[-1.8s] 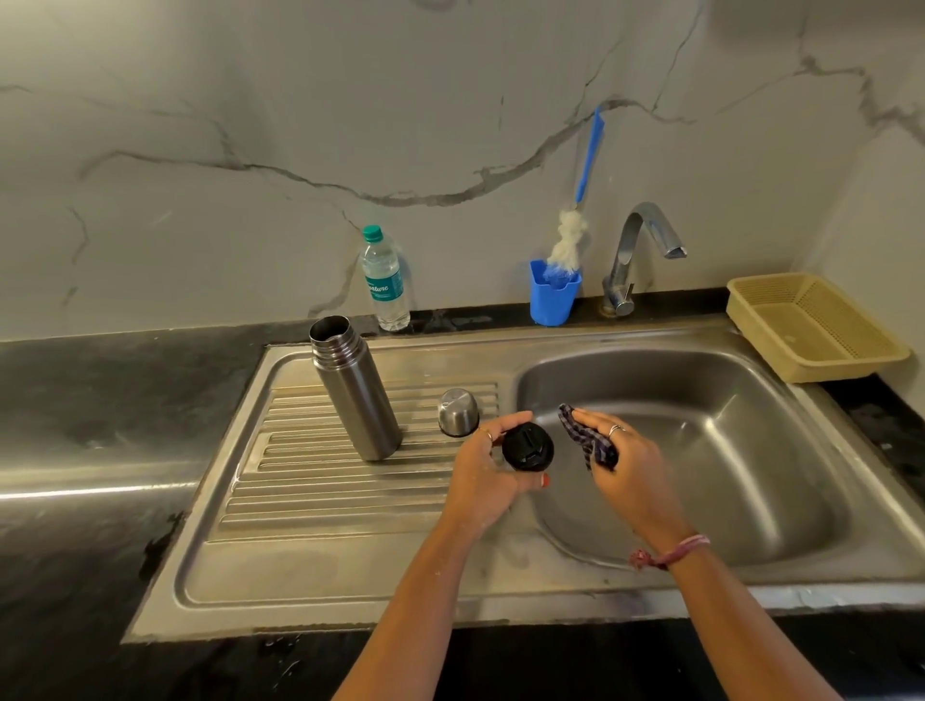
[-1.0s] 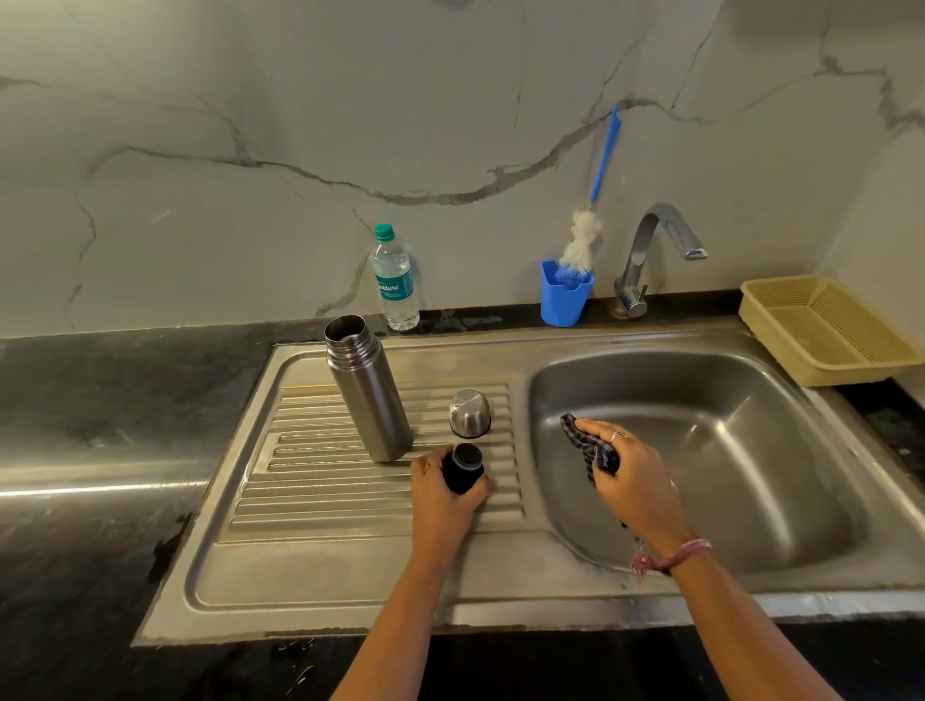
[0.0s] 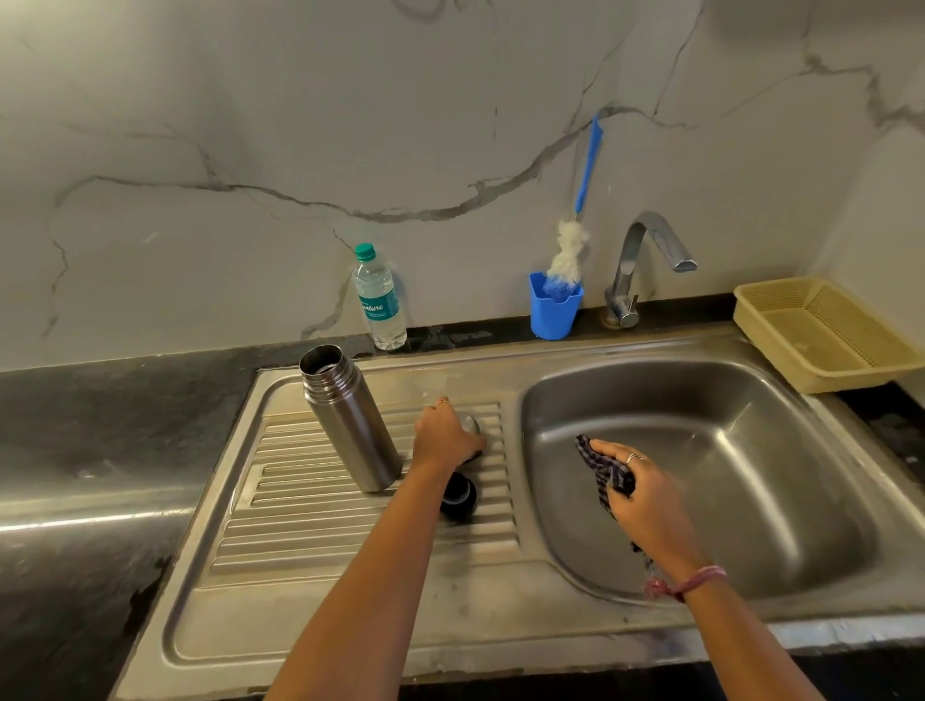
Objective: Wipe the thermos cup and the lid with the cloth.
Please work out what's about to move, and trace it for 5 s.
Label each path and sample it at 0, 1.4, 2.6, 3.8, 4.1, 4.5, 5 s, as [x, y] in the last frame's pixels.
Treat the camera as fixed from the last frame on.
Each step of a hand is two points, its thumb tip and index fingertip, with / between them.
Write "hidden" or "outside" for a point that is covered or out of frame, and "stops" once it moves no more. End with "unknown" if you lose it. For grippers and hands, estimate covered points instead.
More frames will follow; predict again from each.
small steel thermos cup: [468, 437] [682, 408] [709, 397] [698, 372] [689, 371] [678, 377] [655, 368]
dark checkered cloth: [606, 471] [771, 436] [770, 407] [743, 373] [736, 372] [731, 391] [704, 378]
left hand: [481, 436]/[444, 405] [690, 383]/[681, 406] [729, 389]/[720, 392] [718, 368]/[718, 376] [696, 370]/[708, 374] [725, 382]/[676, 392] [661, 372]/[652, 373]
right hand: [615, 486]/[593, 443] [773, 410]/[765, 392] [752, 390]/[739, 359] [746, 372]/[736, 331] [741, 375]/[731, 332] [736, 358]/[702, 355] [702, 358]/[678, 336]

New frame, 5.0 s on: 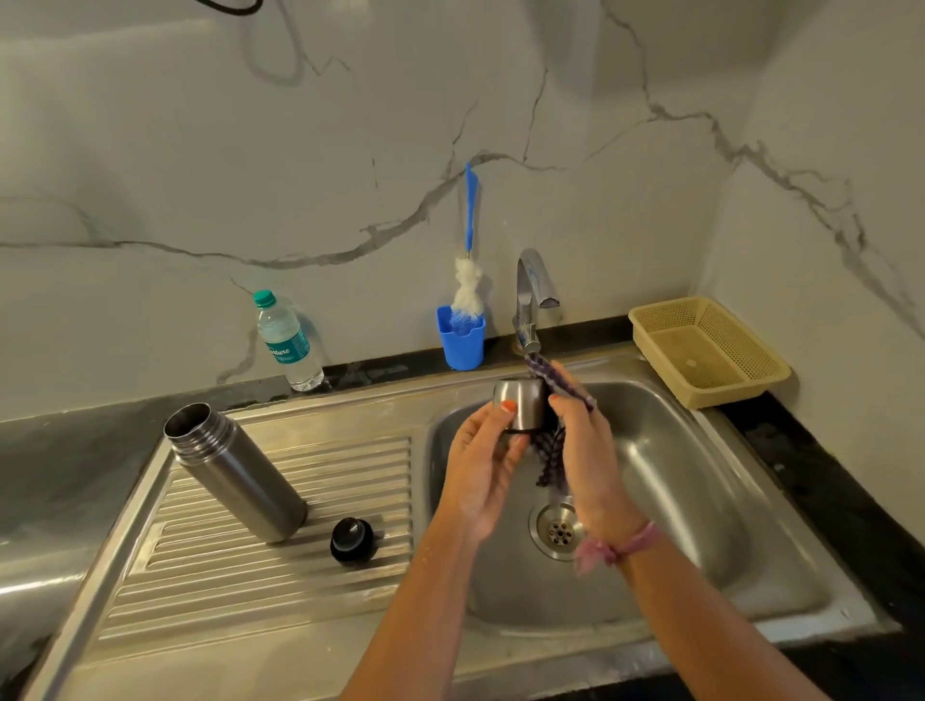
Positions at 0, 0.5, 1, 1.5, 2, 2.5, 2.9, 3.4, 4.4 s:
small steel thermos cup: [519, 405] [503, 405] [540, 437] [536, 439] [553, 435] [570, 431] [560, 441] [548, 453] hidden
dark checkered cloth: [552, 415] [539, 421] [558, 408] [526, 419] [548, 400] [582, 461] [568, 404] [560, 428] [571, 410]
left hand: [515, 411]/[518, 409] [503, 409]/[515, 406] [531, 436]/[530, 426] [532, 446]/[538, 430] [533, 438]/[538, 419] [559, 458]/[556, 417] [530, 450]/[547, 433] [530, 457]/[545, 445] [517, 442]/[539, 428]
right hand: [547, 396]/[530, 375] [534, 423]/[536, 381] [552, 384]/[540, 406] [542, 421]/[522, 409] [552, 439]/[527, 406] [558, 372]/[564, 408] [538, 450]/[521, 414] [569, 453]/[558, 412] [530, 458]/[524, 416]

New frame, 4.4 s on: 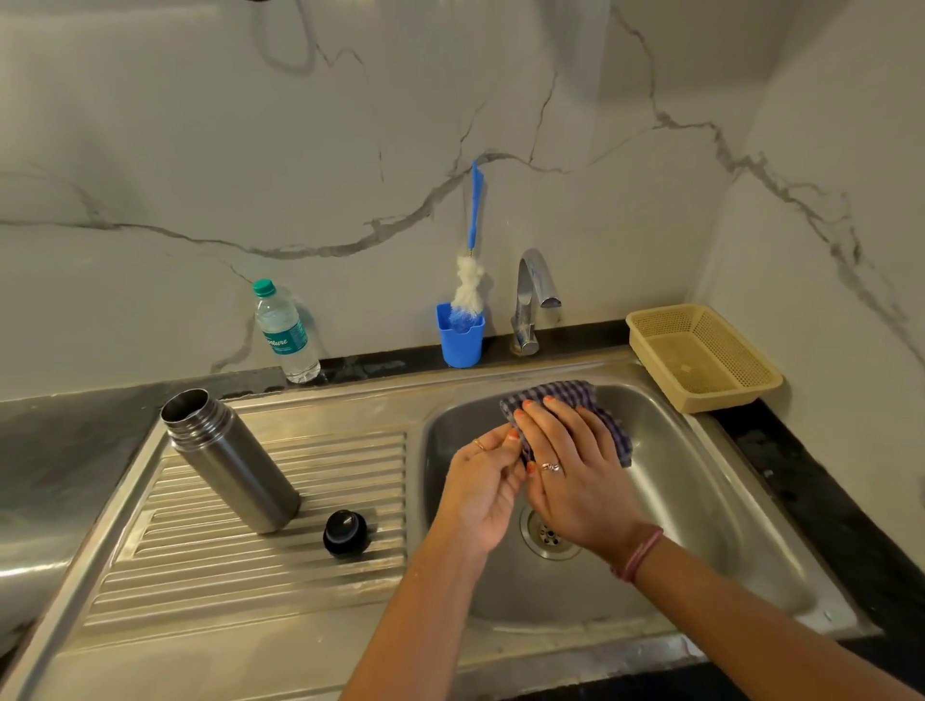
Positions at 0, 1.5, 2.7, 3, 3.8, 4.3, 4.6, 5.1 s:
small steel thermos cup: hidden [533, 457] [451, 477] [432, 474] [363, 465] stops
dark checkered cloth: [571, 409] [546, 412] [460, 530] [449, 531] [475, 505] [472, 500] [484, 498] [490, 502]
left hand: [515, 439]/[538, 425] [520, 457]/[537, 445] [456, 500]/[433, 451] [437, 500]/[417, 438] [379, 480]/[349, 423] [386, 467]/[354, 415] [454, 470]/[452, 435] [496, 497]/[504, 490]
right hand: [529, 454]/[523, 414] [550, 454]/[536, 418] [482, 464]/[467, 476] [472, 466]/[454, 480] [509, 456]/[474, 470] [513, 457]/[477, 464] [515, 453]/[478, 463] [520, 479]/[488, 476]

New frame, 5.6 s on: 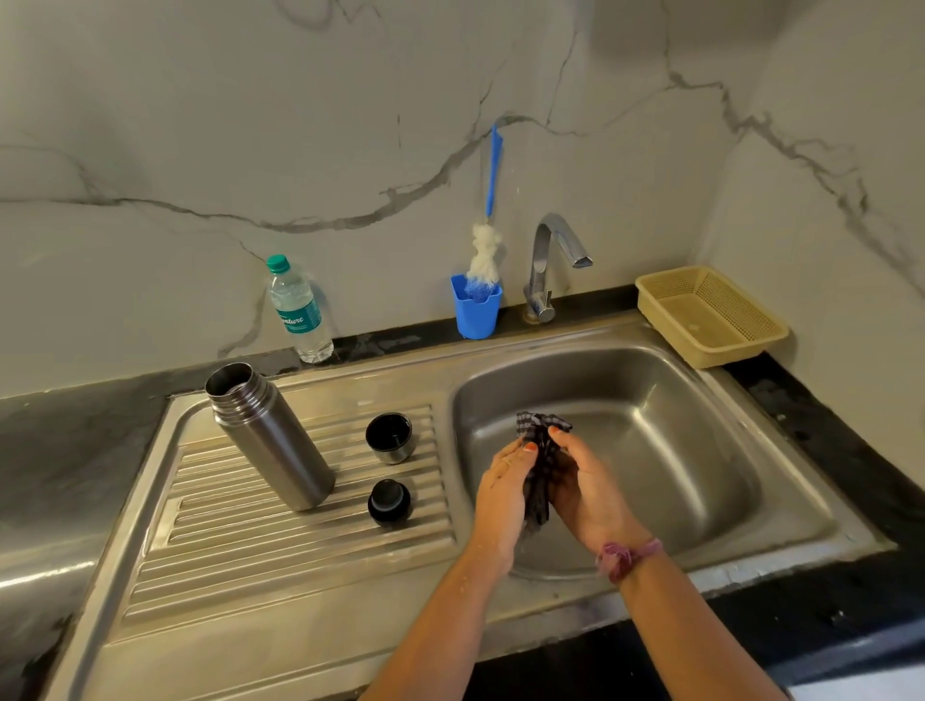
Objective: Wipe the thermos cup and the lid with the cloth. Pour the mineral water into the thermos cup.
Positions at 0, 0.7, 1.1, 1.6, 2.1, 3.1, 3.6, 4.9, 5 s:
dark checkered cloth: [539, 460] [559, 457] [597, 458] [679, 376] [698, 314] [684, 327] [693, 311] stops
left hand: [534, 452]/[540, 448] [498, 449]/[500, 441] [537, 434]/[537, 387] [643, 315]/[662, 307] [689, 262]/[718, 244] [694, 273]/[704, 269] [645, 354]/[654, 338] [246, 281]/[251, 242] [260, 275]/[266, 235]
right hand: [550, 434]/[527, 434] [615, 429]/[593, 431] [667, 453]/[665, 442] [771, 389]/[780, 373] [774, 319]/[775, 313] [748, 323]/[752, 331] [704, 327]/[702, 333] [347, 324]/[355, 305] [338, 322]/[345, 304]

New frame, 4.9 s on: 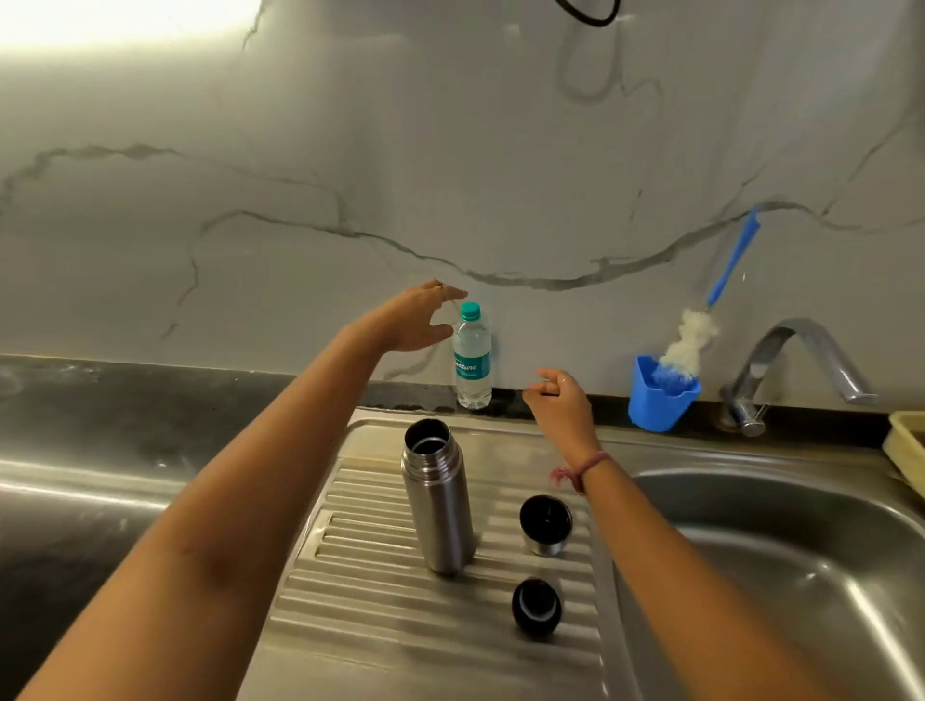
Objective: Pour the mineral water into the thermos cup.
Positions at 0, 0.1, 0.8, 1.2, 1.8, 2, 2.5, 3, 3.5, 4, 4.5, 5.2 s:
clear plastic mineral water bottle: [473, 363] [473, 363] [467, 366] [495, 337] [653, 480] [661, 528] [672, 538] [673, 556] [651, 547] [650, 537] [657, 540] [668, 539]
green plastic bottle cap: [470, 309] [470, 309] [461, 313] [498, 265] [685, 397] [694, 449] [723, 477] [722, 491] [635, 466] [536, 686] outside outside
left hand: [449, 328]/[460, 290] [459, 322]/[472, 285] [461, 326]/[469, 305] [503, 285]/[510, 253] [682, 420]/[690, 376] [701, 452]/[717, 421] [787, 462]/[763, 460] [684, 483]/[733, 457] [640, 478]/[610, 441] outside/[549, 652] [551, 674]/[524, 633] [473, 498]/[423, 465]
right hand: [529, 390]/[539, 370] [519, 384]/[527, 365] [511, 378]/[516, 362] [524, 372]/[551, 339] [642, 513]/[634, 458] [653, 561]/[649, 515] [661, 578]/[677, 521] [664, 597]/[678, 538] [632, 590]/[647, 542] [620, 574]/[637, 529] [623, 573]/[641, 530] [633, 567]/[652, 523]

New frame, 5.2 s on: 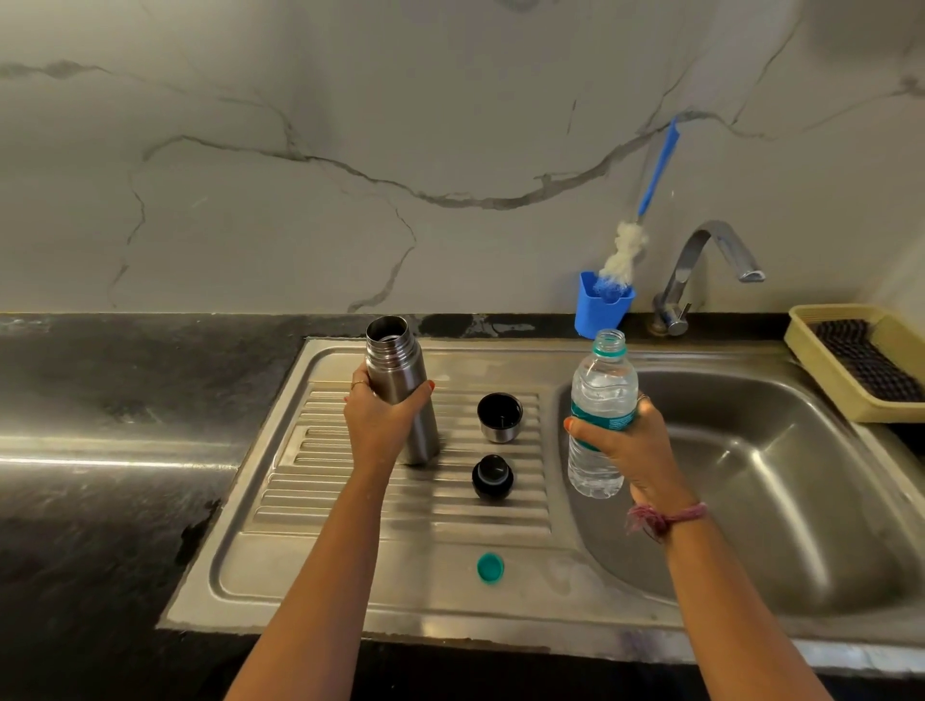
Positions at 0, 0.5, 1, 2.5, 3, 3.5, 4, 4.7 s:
clear plastic mineral water bottle: [603, 415] [649, 408] [774, 407] [904, 382] [910, 372] [919, 367] [921, 358] [916, 351]
stainless steel thermos flask: [402, 392] [456, 337] [660, 395] [711, 442] [714, 445] [707, 446] [704, 441] [708, 438]
left hand: [433, 389]/[386, 366] [490, 342]/[444, 305] [696, 416]/[652, 359] [752, 463]/[697, 392] [750, 466]/[700, 395] [747, 466]/[690, 397] [747, 463]/[686, 393] [748, 458]/[690, 391]
right hand: [568, 426]/[584, 393] [615, 423]/[633, 389] [732, 431]/[759, 378] [840, 408]/[867, 334] [853, 400]/[881, 326] [855, 388]/[884, 321] [866, 380]/[891, 313] [867, 375]/[890, 304]

